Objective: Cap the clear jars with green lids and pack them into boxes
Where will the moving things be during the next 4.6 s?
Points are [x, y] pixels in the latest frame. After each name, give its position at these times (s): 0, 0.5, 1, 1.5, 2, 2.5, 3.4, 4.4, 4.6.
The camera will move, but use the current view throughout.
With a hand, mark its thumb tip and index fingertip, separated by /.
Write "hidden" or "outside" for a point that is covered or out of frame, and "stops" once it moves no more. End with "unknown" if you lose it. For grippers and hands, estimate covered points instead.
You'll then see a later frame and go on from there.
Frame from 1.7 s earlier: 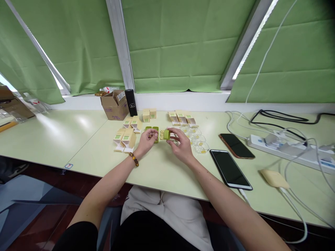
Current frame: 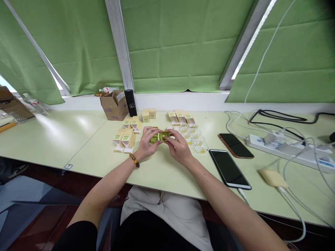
green lid: [164, 136] [163, 136] [162, 138] [163, 136] [158, 134] [157, 132] [157, 133] [161, 136] [161, 137]
white inner cup: hidden hidden hidden hidden [179, 144] [178, 143] [173, 133] [167, 137] [167, 138]
left hand: [164, 140]/[163, 131] [164, 140]/[163, 132] [159, 134]/[157, 142] [165, 142]/[164, 128] [162, 140]/[158, 129] [160, 139]/[155, 128] [160, 139]/[155, 128] [163, 143]/[163, 131] [163, 142]/[163, 131]
right hand: [167, 141]/[161, 139] [167, 141]/[162, 136] [163, 143]/[162, 132] [162, 141]/[164, 132] [179, 131]/[177, 126] [179, 142]/[179, 142] [173, 137]/[174, 130] [165, 137]/[165, 134] [166, 137]/[165, 136]

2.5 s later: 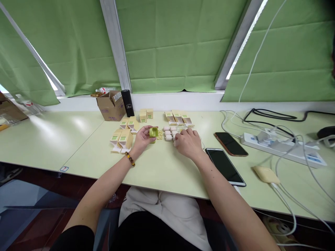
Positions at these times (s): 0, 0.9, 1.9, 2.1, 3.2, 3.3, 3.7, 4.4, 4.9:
white inner cup: [175, 142] [170, 133] [164, 137] [164, 138] [164, 137] [164, 137] [164, 138] [163, 138] [160, 138]
left hand: [157, 139]/[152, 128] [157, 139]/[152, 129] [160, 143]/[160, 131] [160, 142]/[160, 131] [164, 142]/[162, 131] [163, 142]/[162, 131] [163, 142]/[161, 130] [163, 142]/[162, 129] [161, 139]/[164, 132]
right hand: [176, 142]/[176, 141] [169, 137]/[171, 130] [162, 137]/[162, 134] [163, 137]/[162, 136] [162, 136]/[161, 136] [162, 135]/[162, 136] [163, 135]/[161, 136] [161, 136]/[161, 138] [161, 141]/[159, 134]

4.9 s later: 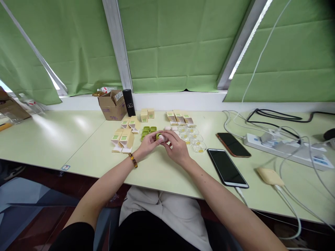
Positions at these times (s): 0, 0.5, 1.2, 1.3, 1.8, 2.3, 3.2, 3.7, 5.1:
green lid: [159, 137] [159, 137] [158, 138] [158, 138] [158, 138] [159, 138] [163, 137] [157, 133] [148, 129]
white inner cup: [162, 138] [162, 138] [161, 139] [161, 139] [161, 138] [161, 138] [161, 136] [161, 135] [152, 128]
left hand: [163, 139]/[165, 131] [163, 138]/[166, 133] [166, 140]/[165, 133] [164, 139]/[165, 134] [164, 139]/[166, 135] [160, 135]/[166, 138] [163, 143]/[163, 129] [160, 139]/[158, 130] [151, 130]/[150, 126]
right hand: [163, 141]/[160, 134] [163, 141]/[159, 134] [164, 142]/[159, 132] [163, 142]/[159, 132] [163, 141]/[159, 132] [161, 143]/[163, 134] [164, 137]/[169, 126] [174, 133]/[172, 134] [169, 131]/[168, 130]

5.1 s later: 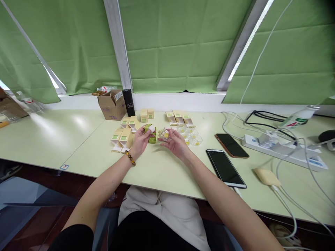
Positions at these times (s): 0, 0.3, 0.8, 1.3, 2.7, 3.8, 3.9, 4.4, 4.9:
green lid: [148, 129] [149, 129] [149, 128] [149, 128] [157, 133] [162, 134] stops
white inner cup: [152, 128] [153, 130] [152, 129] [153, 129] [161, 135] hidden hidden hidden hidden
left hand: [151, 130]/[150, 127] [152, 131]/[150, 126] [153, 133]/[149, 124] [154, 133]/[148, 123] [160, 140]/[157, 129] [161, 137]/[158, 130] [161, 137]/[158, 130] [161, 137]/[158, 130] [157, 134]/[156, 128]
right hand: [169, 131]/[168, 131] [167, 132]/[166, 130] [158, 143]/[162, 130] [163, 136]/[167, 130] [165, 136]/[165, 134] [163, 138]/[166, 129] [162, 138]/[165, 129] [158, 142]/[163, 129] [165, 137]/[166, 128]

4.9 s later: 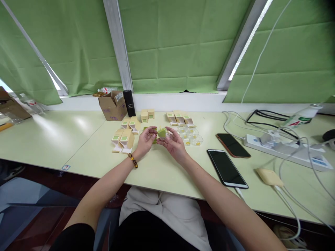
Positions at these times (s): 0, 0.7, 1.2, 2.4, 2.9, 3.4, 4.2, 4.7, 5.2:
green lid: [162, 133] [161, 134] [158, 138] [158, 148] stops
clear jar: [162, 136] [164, 138] [161, 140] [158, 151] stops
small yellow carton: [171, 118] [171, 118] [171, 118] [171, 118] [171, 118] [170, 116] [153, 121] [149, 123] [162, 135]
left hand: [157, 134]/[156, 128] [159, 137]/[158, 126] [164, 141]/[160, 135] [151, 132]/[151, 136] [152, 133]/[152, 137] [152, 133]/[152, 137] [146, 123]/[152, 124] [149, 127]/[152, 123] [156, 138]/[159, 133]
right hand: [165, 137]/[166, 128] [166, 133]/[164, 137] [166, 133]/[165, 140] [160, 152]/[158, 142] [172, 132]/[169, 130] [169, 123]/[173, 127] [163, 140]/[158, 138] [165, 145]/[162, 144] [170, 137]/[164, 126]

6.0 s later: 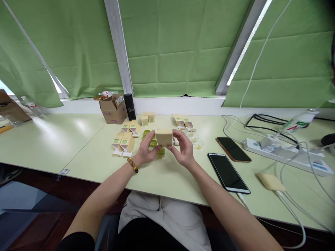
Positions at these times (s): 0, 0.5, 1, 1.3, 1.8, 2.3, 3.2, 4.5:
left hand: [161, 147]/[159, 131] [157, 137]/[154, 130] [160, 142]/[160, 132] [160, 140]/[159, 132] [161, 140]/[161, 134] [164, 151]/[163, 129] [157, 139]/[157, 132] [161, 141]/[158, 134]
right hand: [167, 145]/[170, 133] [166, 141]/[166, 133] [169, 140]/[166, 132] [166, 141]/[164, 132] [166, 139]/[164, 134] [168, 136]/[168, 132] [162, 144]/[162, 133] [166, 140]/[163, 135]

